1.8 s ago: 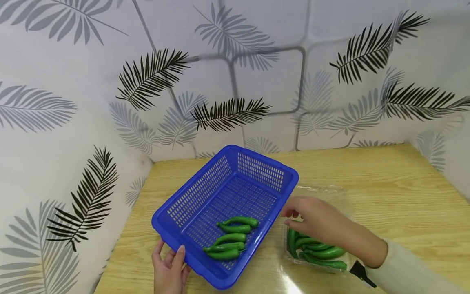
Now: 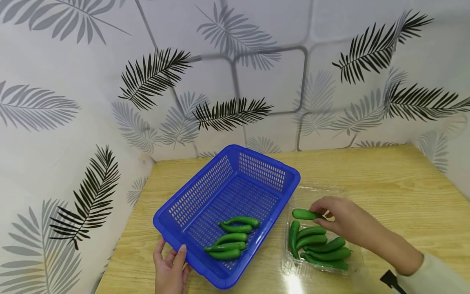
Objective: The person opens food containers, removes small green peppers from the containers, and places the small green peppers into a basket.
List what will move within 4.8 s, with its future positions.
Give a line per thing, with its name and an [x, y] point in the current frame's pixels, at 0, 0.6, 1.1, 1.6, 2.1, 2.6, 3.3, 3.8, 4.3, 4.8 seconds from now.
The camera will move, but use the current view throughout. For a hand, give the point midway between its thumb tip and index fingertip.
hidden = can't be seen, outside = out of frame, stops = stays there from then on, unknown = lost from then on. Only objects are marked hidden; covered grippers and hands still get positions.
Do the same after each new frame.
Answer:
small green pepper: [308, 215] [279, 206] [252, 201] [244, 201] [246, 210] [246, 214] stops
right hand: [307, 213] [281, 205] [255, 200] [246, 198] [251, 204] [250, 208] [265, 201] [297, 216] [310, 234] [310, 234]

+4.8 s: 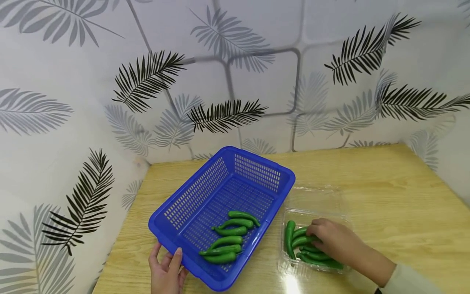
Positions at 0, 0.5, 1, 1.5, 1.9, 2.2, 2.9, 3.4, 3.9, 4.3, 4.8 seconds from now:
small green pepper: [306, 239] [316, 230] [313, 210] [287, 191] [263, 188] [254, 188] [247, 201] [245, 208] stops
right hand: [305, 234] [318, 226] [316, 210] [293, 194] [271, 189] [261, 189] [258, 199] [251, 200] [249, 200] [265, 196] [303, 221]

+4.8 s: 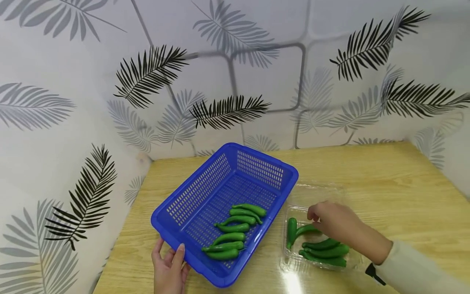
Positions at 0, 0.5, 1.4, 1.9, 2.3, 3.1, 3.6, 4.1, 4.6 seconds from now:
small green pepper: [305, 229] [305, 229] [312, 224] [324, 207] [316, 198] [271, 183] [257, 185] [252, 192] [251, 200]
right hand: [306, 218] [310, 222] [321, 218] [327, 207] [318, 201] [277, 186] [264, 187] [261, 193] [259, 193]

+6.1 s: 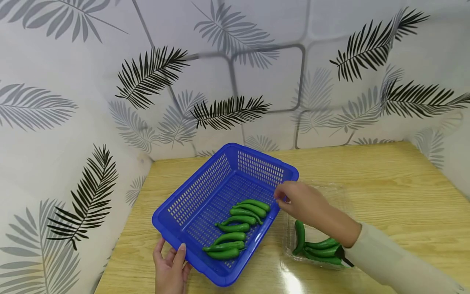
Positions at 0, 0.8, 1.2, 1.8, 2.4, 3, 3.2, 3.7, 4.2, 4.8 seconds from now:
small green pepper: [300, 236] [300, 236] [300, 236] [301, 240] [300, 239] [293, 228] [292, 214] [281, 186] [262, 180] [257, 190]
right hand: [275, 197] [298, 223] [300, 225] [295, 226] [294, 226] [295, 224] [294, 212] [281, 187] [264, 181] [261, 189]

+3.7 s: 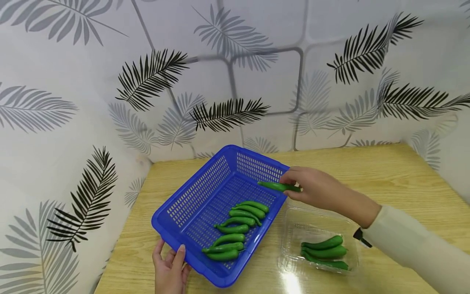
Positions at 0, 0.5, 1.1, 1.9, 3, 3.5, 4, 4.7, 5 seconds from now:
small green pepper: [280, 187] [261, 181] [256, 191] [256, 201] stops
small green pepper: [325, 244] [325, 244] [325, 244] [325, 244] [325, 244] [325, 244] [323, 242] [325, 234] [331, 219]
right hand: [280, 188] [263, 182] [260, 190] [260, 194] [301, 223] [324, 241] [325, 235] [322, 232] [329, 218]

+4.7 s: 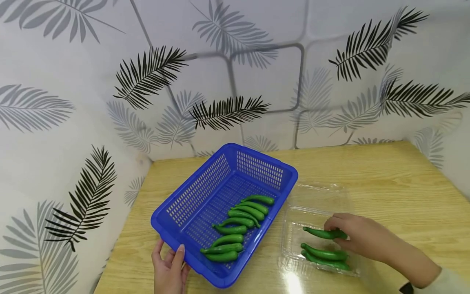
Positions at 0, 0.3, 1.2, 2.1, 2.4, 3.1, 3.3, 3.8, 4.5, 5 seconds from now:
small green pepper: [325, 234] [332, 219] [288, 182] [260, 186] [259, 190] [260, 195] stops
right hand: [323, 231] [330, 218] [288, 183] [262, 184] [263, 188] [263, 187] [263, 187] [263, 186] [304, 222] [327, 246]

